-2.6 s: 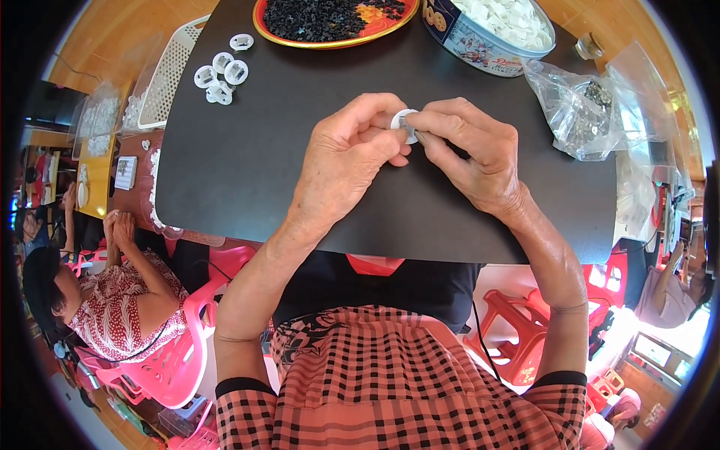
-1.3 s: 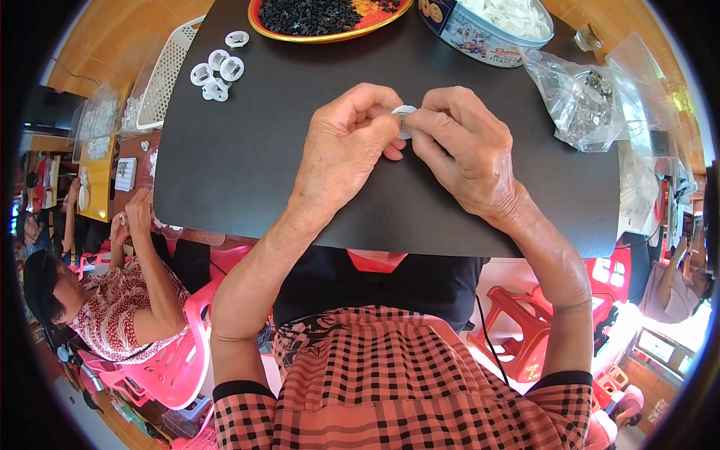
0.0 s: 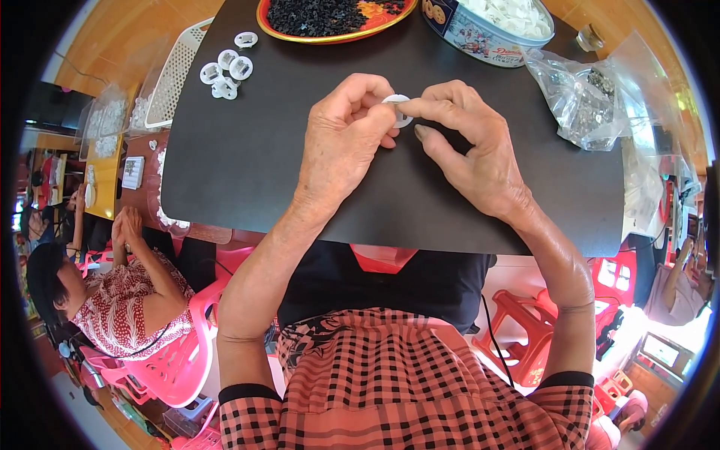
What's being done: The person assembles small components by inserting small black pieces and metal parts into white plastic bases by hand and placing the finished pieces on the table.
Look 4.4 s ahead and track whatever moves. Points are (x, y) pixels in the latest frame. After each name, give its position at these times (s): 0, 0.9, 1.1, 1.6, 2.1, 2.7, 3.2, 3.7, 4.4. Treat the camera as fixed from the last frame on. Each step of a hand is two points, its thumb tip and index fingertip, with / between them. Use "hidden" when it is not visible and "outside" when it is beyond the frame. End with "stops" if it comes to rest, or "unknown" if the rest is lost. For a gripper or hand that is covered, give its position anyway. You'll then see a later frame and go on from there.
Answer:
white round plastic base with metal insert: (397, 110) (401, 111) (400, 111) (401, 110) (401, 108) (401, 109) (405, 109) (411, 122) (424, 129)
left hand: (390, 108)/(397, 101) (395, 110)/(399, 106) (395, 110)/(398, 108) (393, 108)/(399, 106) (395, 111)/(399, 105) (397, 114)/(399, 109) (395, 110)/(406, 101) (405, 119)/(408, 103) (390, 94)/(439, 116)
right hand: (432, 134)/(411, 107) (424, 135)/(412, 117) (424, 137)/(411, 116) (424, 141)/(412, 113) (425, 142)/(413, 115) (424, 142)/(413, 114) (431, 138)/(415, 108) (413, 148)/(411, 96) (416, 149)/(413, 100)

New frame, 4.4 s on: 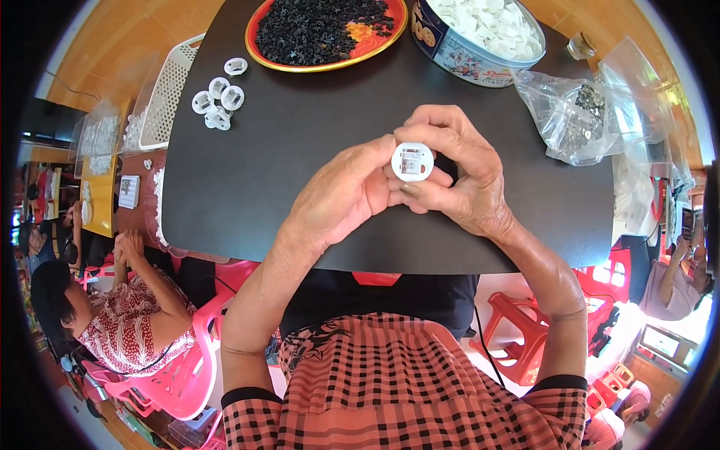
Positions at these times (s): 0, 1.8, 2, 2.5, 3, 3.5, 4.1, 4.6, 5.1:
white round plastic base with metal insert: (413, 162) (406, 157) (407, 159) (404, 155) (400, 151) (403, 158) (400, 149) (397, 153) (404, 172)
left hand: (380, 129)/(428, 146) (385, 138)/(401, 142) (386, 139)/(401, 140) (383, 136)/(399, 138) (375, 134)/(400, 133) (379, 131)/(411, 134) (375, 127)/(403, 129) (372, 127)/(404, 131) (383, 136)/(409, 151)
right hand: (405, 181)/(403, 135) (414, 167)/(416, 153) (411, 170)/(412, 157) (409, 167)/(410, 152) (421, 164)/(426, 135) (415, 175)/(411, 143) (415, 170)/(419, 141) (413, 179)/(411, 154) (408, 196)/(407, 171)

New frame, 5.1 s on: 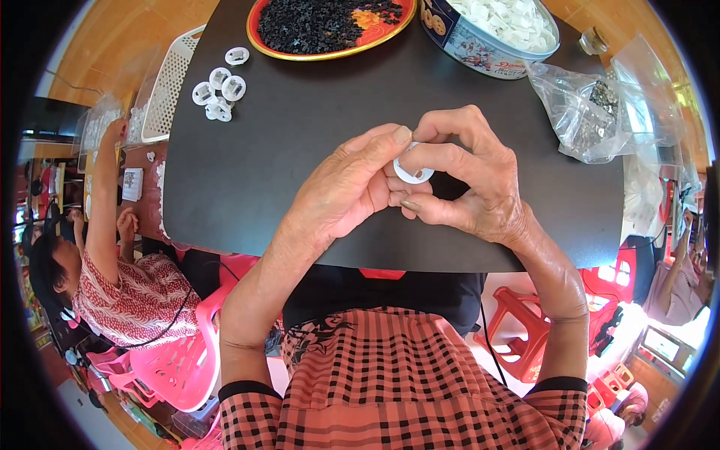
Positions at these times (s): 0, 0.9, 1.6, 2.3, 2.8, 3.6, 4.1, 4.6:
white round plastic base with metal insert: (413, 165) (415, 151) (412, 146) (407, 137) (412, 140) (413, 139) (402, 133) (395, 132)
left hand: (392, 127)/(418, 143) (392, 131)/(422, 135) (383, 121)/(416, 130) (380, 118)/(409, 123) (391, 128)/(413, 124) (392, 130)/(415, 120) (384, 128)/(407, 113) (374, 118)/(396, 111)
right hand: (417, 190)/(416, 165) (430, 171)/(429, 146) (433, 160)/(427, 144) (432, 159)/(428, 135) (422, 159)/(423, 137) (426, 156)/(423, 134) (420, 161)/(411, 135) (413, 166)/(403, 131)

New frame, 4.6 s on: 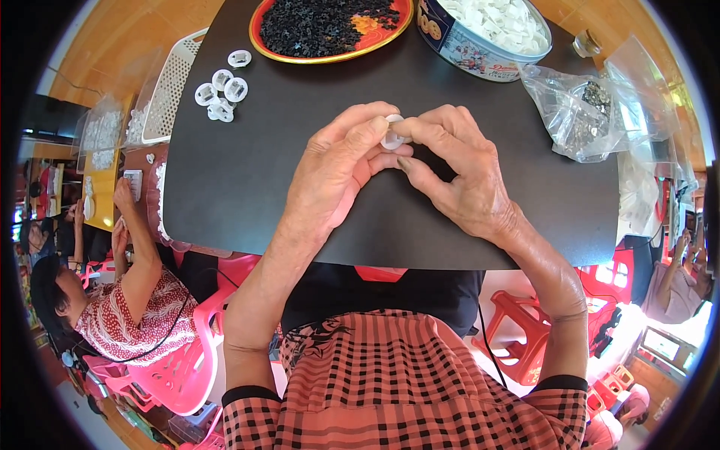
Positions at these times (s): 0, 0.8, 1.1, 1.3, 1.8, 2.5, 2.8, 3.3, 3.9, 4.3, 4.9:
white round plastic base with metal insert: (393, 132) (377, 126) (358, 147) (360, 150) (358, 153) (356, 153) (358, 153) (356, 153) (344, 150) stops
small black plastic piece: hidden hidden hidden hidden hidden hidden hidden (343, 29) (379, 87) (404, 133) (401, 136)
left hand: (372, 118)/(394, 112) (356, 114)/(378, 117) (332, 139)/(355, 140) (329, 142)/(355, 138) (331, 146)/(355, 142) (332, 147)/(355, 143) (329, 147)/(356, 143) (328, 146)/(353, 140) (310, 139)/(339, 131) (300, 143)/(333, 130) (306, 146)/(338, 133)
right hand: (411, 165)/(400, 130) (433, 119)/(427, 93) (392, 20)/(384, 12) (360, 17)/(352, 12) (357, 26)/(354, 22) (364, 19)/(355, 18) (357, 30)/(360, 27) (360, 30)/(360, 29) (419, 130)/(411, 121) (441, 115)/(435, 107) (416, 144)/(415, 133)

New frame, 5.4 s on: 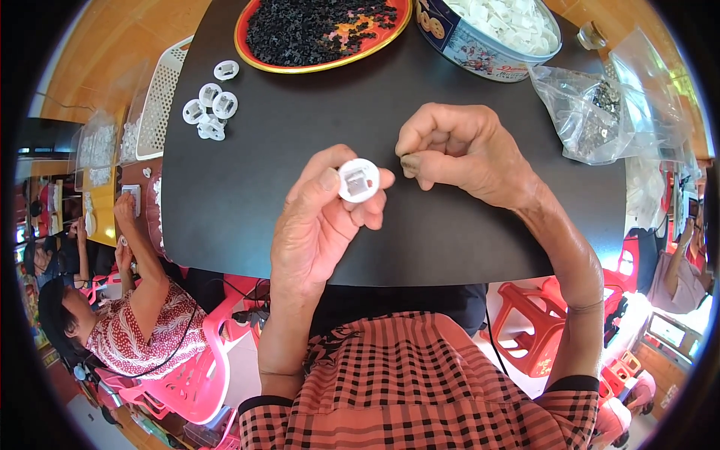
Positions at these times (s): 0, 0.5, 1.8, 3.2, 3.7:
white round plastic base with metal insert: (358, 180) (399, 194) (410, 184) (378, 220) (397, 216)
small black plastic piece: (402, 157) (400, 169) (403, 164) (390, 199) (390, 195)
left hand: (320, 170)/(355, 154) (386, 192)/(394, 158) (406, 191)/(405, 151) (327, 194)/(404, 184) (365, 197)/(414, 183)
right hand: (414, 160)/(415, 160) (416, 165)/(402, 163) (415, 162)/(418, 156) (425, 194)/(404, 186) (427, 190)/(411, 182)

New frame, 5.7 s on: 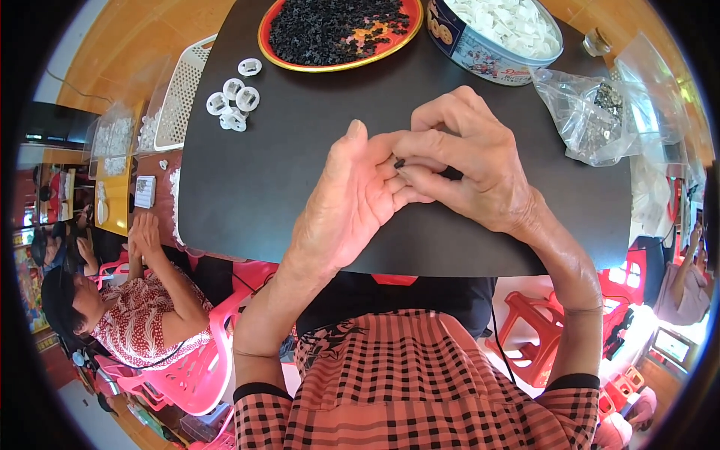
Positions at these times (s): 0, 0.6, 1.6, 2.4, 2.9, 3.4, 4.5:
small black plastic piece: (399, 163) (402, 163) (411, 232) (418, 250) (414, 231) (417, 203) (424, 188)
left hand: (345, 113)/(430, 138) (370, 129)/(425, 146) (370, 129)/(387, 124) (378, 259)/(386, 249) (387, 240)/(392, 221) (412, 218)/(415, 192) (410, 193)/(423, 192)
right hand: (416, 167)/(412, 152) (419, 169)/(415, 160) (439, 132)/(438, 125) (434, 256)/(431, 243) (430, 231)/(433, 228) (428, 206)/(426, 208) (441, 197)/(431, 186)

